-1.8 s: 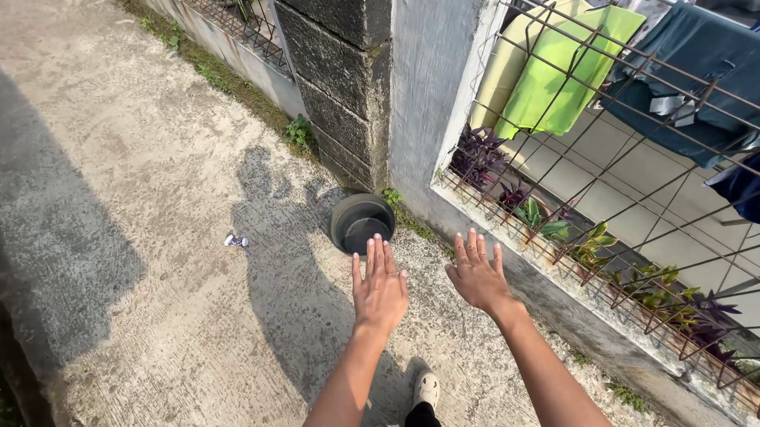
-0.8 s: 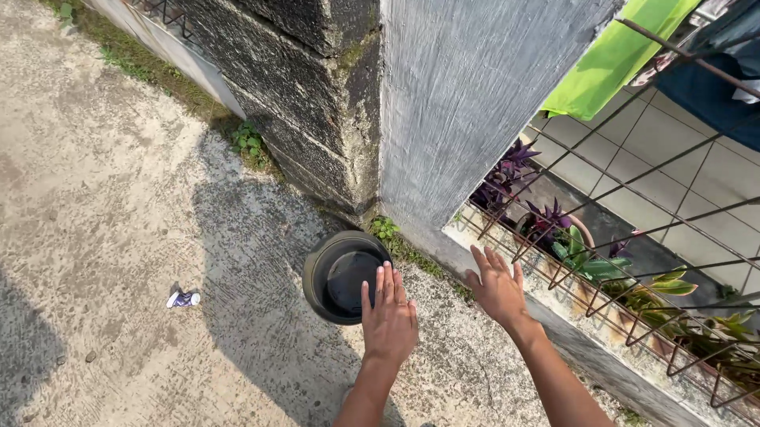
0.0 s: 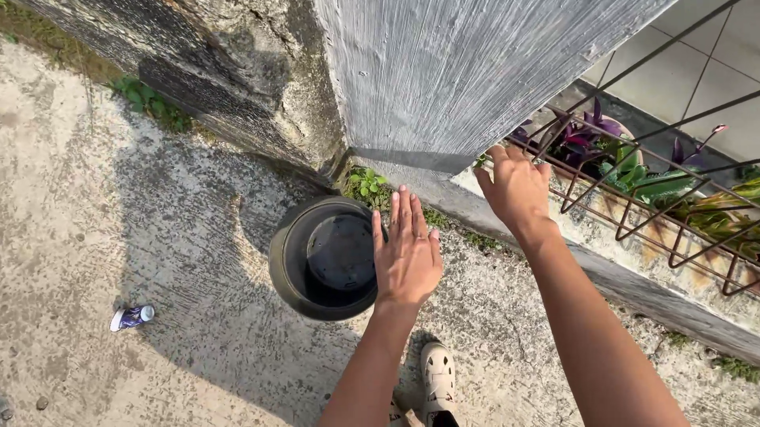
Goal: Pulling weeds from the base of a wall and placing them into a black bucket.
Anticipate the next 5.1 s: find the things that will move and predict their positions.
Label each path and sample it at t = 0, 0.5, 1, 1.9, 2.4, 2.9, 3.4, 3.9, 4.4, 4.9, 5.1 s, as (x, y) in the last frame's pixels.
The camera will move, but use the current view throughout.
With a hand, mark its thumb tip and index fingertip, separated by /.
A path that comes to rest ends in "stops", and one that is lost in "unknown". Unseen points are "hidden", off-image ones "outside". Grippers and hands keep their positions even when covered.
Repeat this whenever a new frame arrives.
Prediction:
black plastic bucket: (331, 257) (331, 257) (331, 257) (331, 257) (331, 257) (331, 257) (331, 257) (313, 255) (295, 268) (294, 283) (294, 283)
broad-leaved green weed: (369, 183) (369, 183) (369, 183) (369, 183) (369, 183) (310, 211) (318, 204) (305, 225) (293, 245) stops
left hand: (435, 231)/(410, 192) (413, 235)/(388, 202) (390, 257)/(363, 228) (341, 260)/(322, 242) (344, 244)/(329, 228) (344, 243)/(329, 227) (337, 239)/(321, 223) (332, 241)/(316, 223) (330, 238)/(314, 222) (338, 239)/(324, 221) (336, 238)/(322, 220)
right hand: (477, 171)/(491, 154) (467, 168)/(485, 177) (483, 193)/(481, 197) (353, 253)/(353, 243) (366, 205)/(368, 189) (357, 207)/(353, 206) (359, 203)/(357, 205) (365, 239)/(363, 222) (344, 250)/(344, 239) (371, 216)/(371, 212) (380, 217)/(382, 224)

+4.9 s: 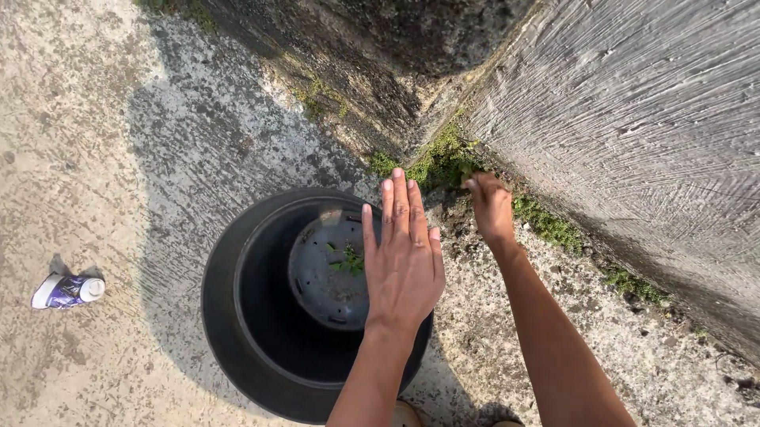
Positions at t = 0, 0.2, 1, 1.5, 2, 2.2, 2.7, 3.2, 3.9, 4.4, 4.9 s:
small oval-leaved weed sprig: (470, 170) (476, 184) (369, 245) hidden hidden hidden hidden hidden hidden hidden hidden
left hand: (432, 229)/(408, 180) (428, 226)/(404, 177) (346, 223)/(311, 178) (369, 228)/(344, 179) (377, 225)/(352, 180) (377, 229)/(349, 180) (393, 275)/(337, 197) (450, 414)/(393, 319) (437, 373)/(386, 290) (407, 301)/(351, 215) (375, 252)/(299, 165)
right hand: (468, 181)/(468, 173) (478, 185)/(474, 197) (383, 257)/(363, 233) (454, 174)/(447, 150) (476, 174)/(471, 194) (480, 190)/(465, 189) (390, 314)/(380, 283) (493, 358)/(453, 321) (579, 223)/(600, 139) (429, 103)/outside (461, 16)/outside

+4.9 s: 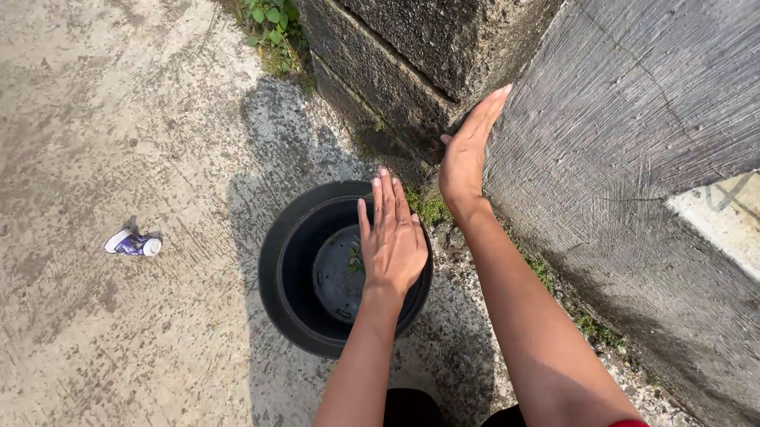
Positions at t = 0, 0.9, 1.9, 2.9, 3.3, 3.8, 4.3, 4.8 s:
left hand: (411, 216)/(392, 177) (401, 215)/(384, 182) (382, 195)/(366, 168) (380, 196)/(365, 173) (389, 195)/(374, 168) (402, 205)/(387, 178) (400, 194)/(385, 164) (407, 210)/(390, 178)
right hand: (458, 142)/(496, 89) (455, 168)/(499, 127) (402, 226)/(390, 204) (412, 228)/(411, 226) (437, 239)/(432, 230) (421, 233)/(432, 231) (413, 226)/(413, 226) (405, 243)/(404, 236)

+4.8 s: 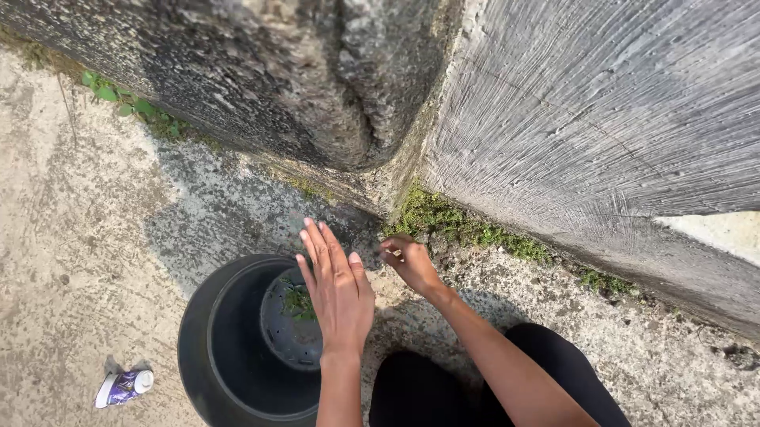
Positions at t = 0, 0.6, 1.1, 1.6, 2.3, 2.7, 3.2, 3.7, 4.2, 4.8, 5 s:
thin stringy weed tuft: (392, 230) (397, 221) (413, 232) (293, 330) hidden hidden hidden hidden hidden hidden hidden
left hand: (351, 253)/(318, 223) (388, 271)/(359, 239) (382, 267)/(350, 232) (378, 265)/(344, 229) (418, 272)/(388, 238) (420, 269)/(393, 234) (421, 262)/(394, 228) (422, 269)/(394, 234) (401, 265)/(370, 232) (338, 263)/(299, 231) (345, 265)/(307, 232)
right hand: (383, 257)/(379, 249) (417, 245)/(404, 231) (420, 237)/(418, 231) (338, 319)/(330, 300) (452, 215)/(444, 229) (453, 216)/(444, 217) (449, 237)/(442, 243) (435, 209)/(438, 235) (439, 222)/(434, 238) (331, 316)/(328, 298) (371, 242)/(386, 242)

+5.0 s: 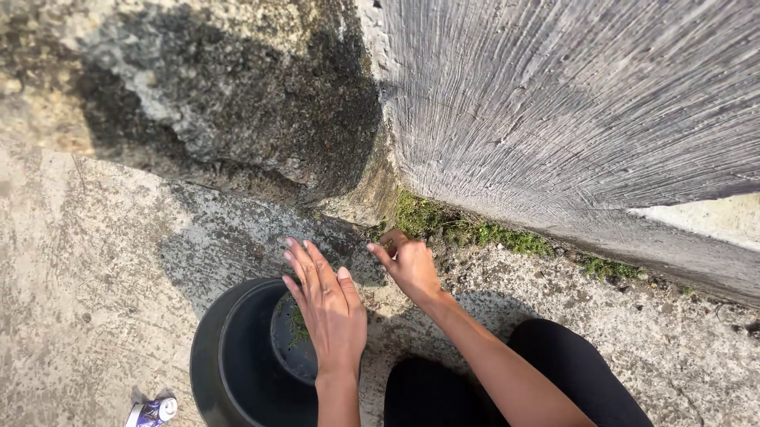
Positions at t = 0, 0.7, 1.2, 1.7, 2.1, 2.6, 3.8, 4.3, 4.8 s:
left hand: (341, 268)/(303, 241) (371, 270)/(336, 239) (382, 262)/(346, 234) (383, 261)/(348, 231) (384, 260)/(348, 231) (370, 259)/(333, 229) (378, 269)/(341, 243) stops
right hand: (369, 247)/(384, 246) (404, 207)/(405, 206) (415, 193)/(414, 192) (406, 206)/(404, 207) (391, 220)/(395, 218) (369, 261)/(365, 265) (413, 203)/(411, 205) (409, 197)/(409, 199) (414, 200)/(422, 201)

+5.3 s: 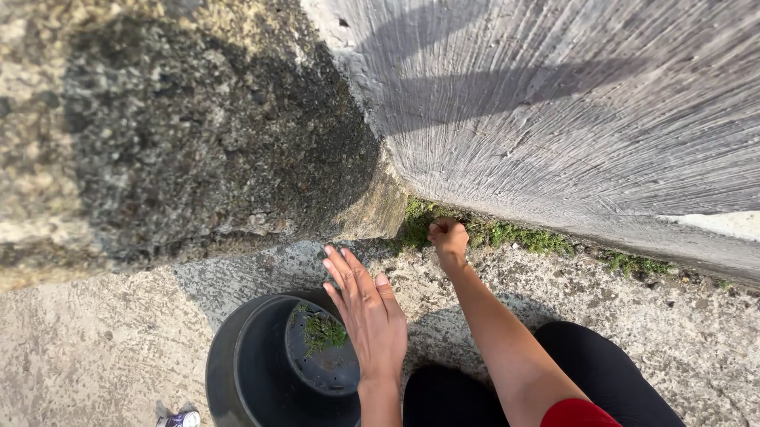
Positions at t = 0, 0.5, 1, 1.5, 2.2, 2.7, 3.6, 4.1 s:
small-leaved green weed clump: hidden hidden hidden hidden outside outside (511, 257) (366, 312)
left hand: (377, 275)/(341, 250) (382, 278)/(344, 255) (374, 284)/(336, 259) (323, 365)/(270, 329) outside/(294, 393) (454, 383)/(386, 336) (476, 279)/(448, 249) (535, 295)/(494, 258)
right hand: (433, 227)/(433, 224) (429, 214)/(434, 216) (425, 233)/(429, 231) (327, 384)/(315, 342) (631, 147)/(508, 136) (606, 141)/(519, 123) (557, 231)/(519, 219) (616, 283)/(612, 270)

